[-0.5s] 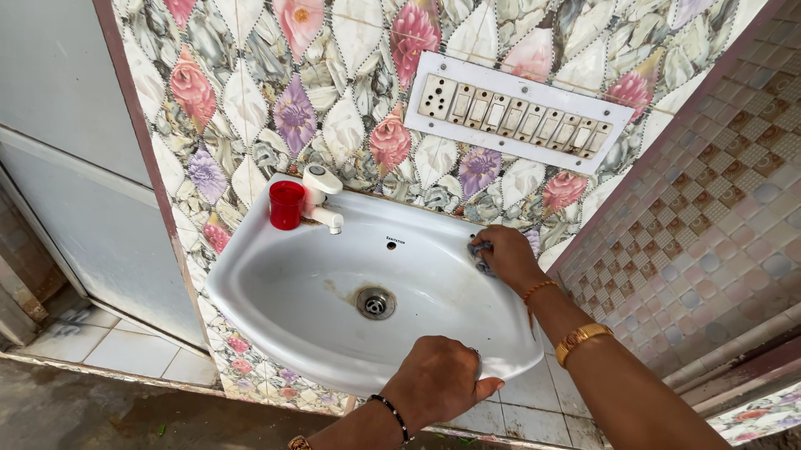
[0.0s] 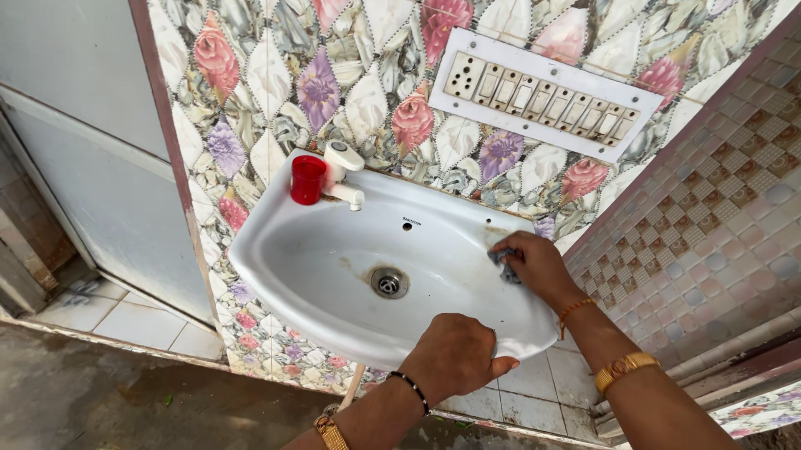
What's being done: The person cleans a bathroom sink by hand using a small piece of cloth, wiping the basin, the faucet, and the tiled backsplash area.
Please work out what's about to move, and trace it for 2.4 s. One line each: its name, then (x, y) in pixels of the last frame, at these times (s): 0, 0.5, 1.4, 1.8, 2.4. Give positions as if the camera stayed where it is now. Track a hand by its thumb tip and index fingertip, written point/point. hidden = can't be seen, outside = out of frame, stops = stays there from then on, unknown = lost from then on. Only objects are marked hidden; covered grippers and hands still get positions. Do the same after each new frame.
small grey-blue cloth: (503, 262) (491, 294) (493, 239) (501, 251) (499, 262)
left hand: (513, 364)/(471, 362) (509, 368)/(467, 359) (490, 376)/(466, 343) (494, 355)/(459, 348) (488, 349)/(458, 347)
right hand: (505, 261)/(496, 250) (491, 288)/(483, 281) (496, 237)/(495, 226) (505, 247)/(502, 239) (506, 254)/(507, 246)

